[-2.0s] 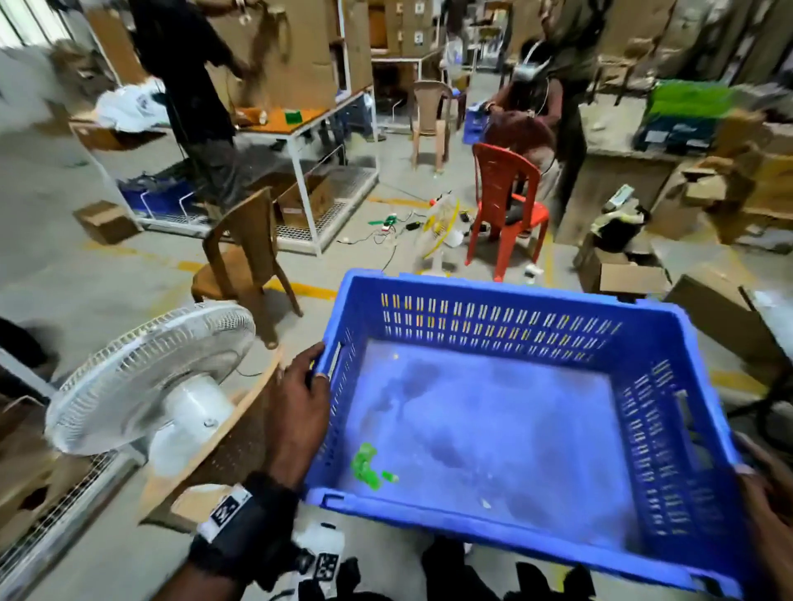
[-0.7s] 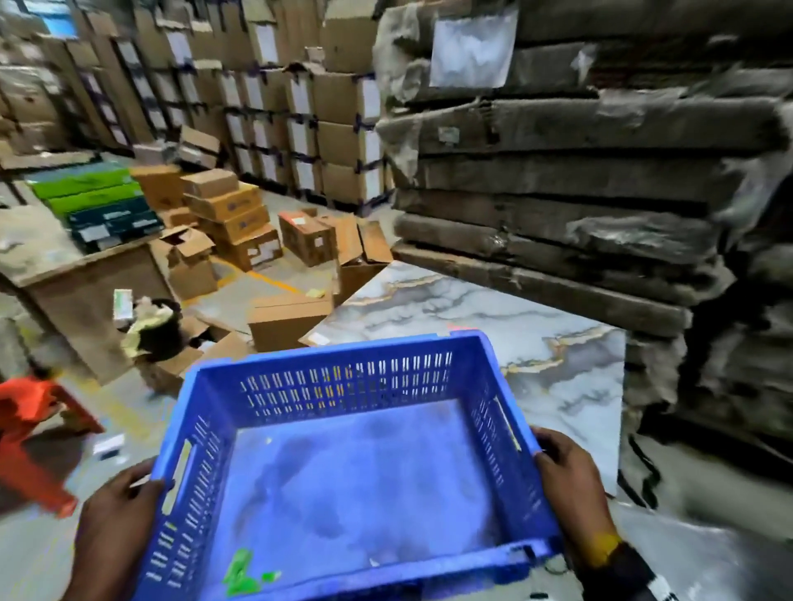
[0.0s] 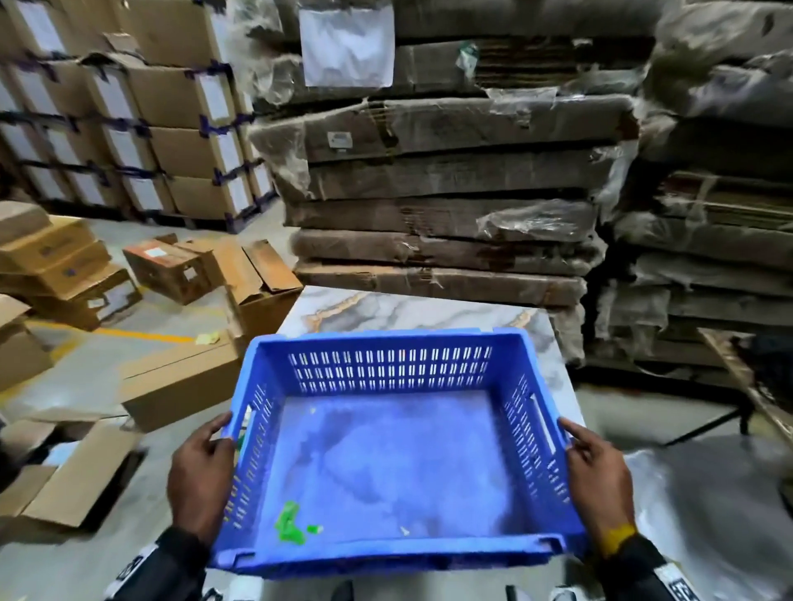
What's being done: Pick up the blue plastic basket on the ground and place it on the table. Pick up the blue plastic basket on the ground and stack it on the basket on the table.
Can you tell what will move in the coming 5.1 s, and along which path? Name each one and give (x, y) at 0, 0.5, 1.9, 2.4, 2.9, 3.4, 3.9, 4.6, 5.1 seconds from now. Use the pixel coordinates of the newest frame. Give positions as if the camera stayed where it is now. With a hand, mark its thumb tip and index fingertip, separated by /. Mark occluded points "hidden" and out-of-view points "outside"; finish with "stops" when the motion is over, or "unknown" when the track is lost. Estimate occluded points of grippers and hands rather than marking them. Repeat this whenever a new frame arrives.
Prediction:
blue plastic basket with solid bottom: (399, 452) (464, 370) (453, 355) (456, 354) (510, 351) (540, 355) (541, 357) (524, 344) (524, 344)
left hand: (229, 440)/(233, 415) (345, 339)/(349, 324) (430, 362)/(412, 362) (408, 368)/(413, 363) (448, 344)/(455, 342) (472, 341)/(477, 336) (477, 342)/(481, 338) (556, 408)/(565, 406) outside
right hand: (573, 452)/(557, 423) (597, 383)/(592, 366) (508, 433)/(522, 415) (556, 372)/(560, 369) (601, 389)/(589, 384) (626, 405)/(619, 399) (630, 407)/(625, 401) (633, 496)/(642, 485) outside

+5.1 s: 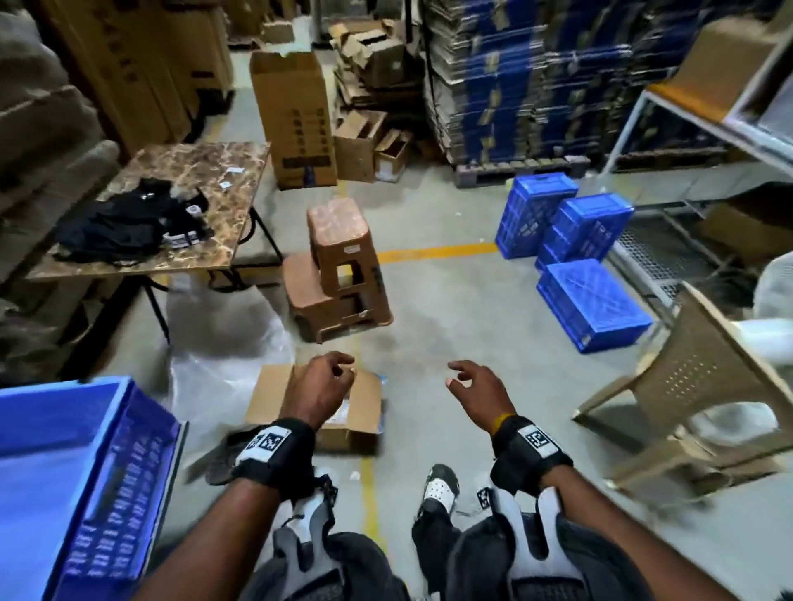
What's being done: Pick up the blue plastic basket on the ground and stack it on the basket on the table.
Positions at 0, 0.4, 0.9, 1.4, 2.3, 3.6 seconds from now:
left hand: (350, 372)/(354, 361) (472, 318)/(469, 311) (550, 237)/(547, 234) (566, 215)/(564, 217) (579, 192)/(578, 193) (585, 268)/(578, 269)
right hand: (448, 382)/(448, 367) (528, 345)/(531, 338) (579, 251)/(580, 248) (601, 240)/(603, 242) (616, 212)/(617, 213) (621, 319)/(633, 331)

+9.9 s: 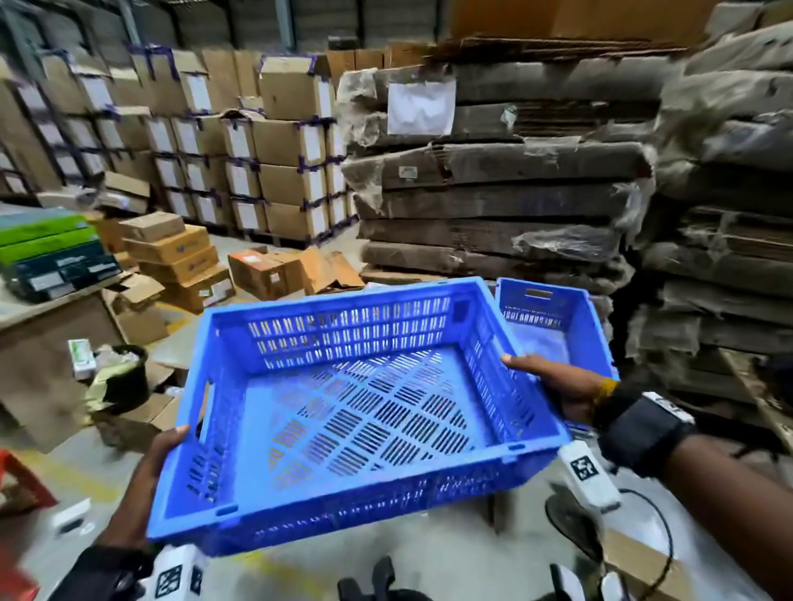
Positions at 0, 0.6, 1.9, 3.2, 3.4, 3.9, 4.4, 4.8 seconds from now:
blue plastic basket with lattice bottom: (359, 415) (364, 404) (428, 276) (496, 311) (502, 315) (537, 311) (561, 311) (555, 297)
left hand: (186, 433)/(224, 438) (223, 390)/(244, 400) (385, 281)/(375, 276) (463, 277)/(470, 273) (468, 281)/(477, 279) (485, 284)/(500, 270) (511, 283)/(520, 277) (509, 271)/(517, 265)
right hand: (499, 368)/(490, 372) (506, 419)/(503, 406) (496, 319)/(501, 309) (595, 330)/(603, 344) (599, 325)/(600, 334) (624, 324)/(616, 332) (657, 319)/(651, 328) (644, 306)/(642, 316)

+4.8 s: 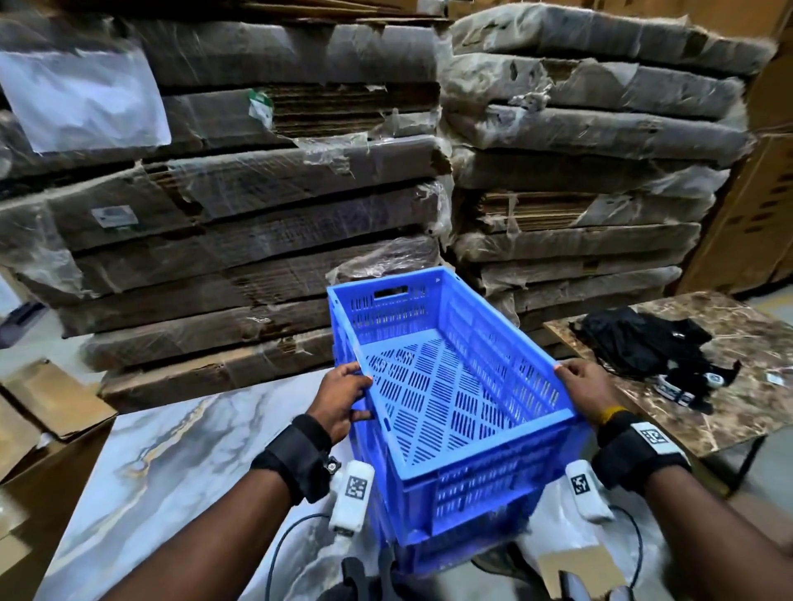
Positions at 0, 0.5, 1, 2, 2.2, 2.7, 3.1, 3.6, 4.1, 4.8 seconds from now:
blue plastic basket with lattice bottom: (449, 397) (443, 389) (449, 385) (468, 392) (468, 393) (473, 392) (463, 399) (424, 402) (397, 398) hidden
left hand: (370, 384)/(377, 368) (365, 376)/(371, 365) (361, 372)/(369, 362) (373, 375)/(386, 381) (374, 374)/(390, 387) (377, 376)/(387, 388) (376, 389)/(380, 368) (396, 420)/(385, 385) (487, 503)/(499, 466) outside
right hand: (554, 367)/(551, 376) (544, 366)/(542, 374) (541, 367)/(538, 375) (545, 369)/(538, 374) (545, 368)/(537, 373) (547, 369)/(540, 375) (556, 386)/(557, 379) (535, 467)/(561, 426) outside unknown

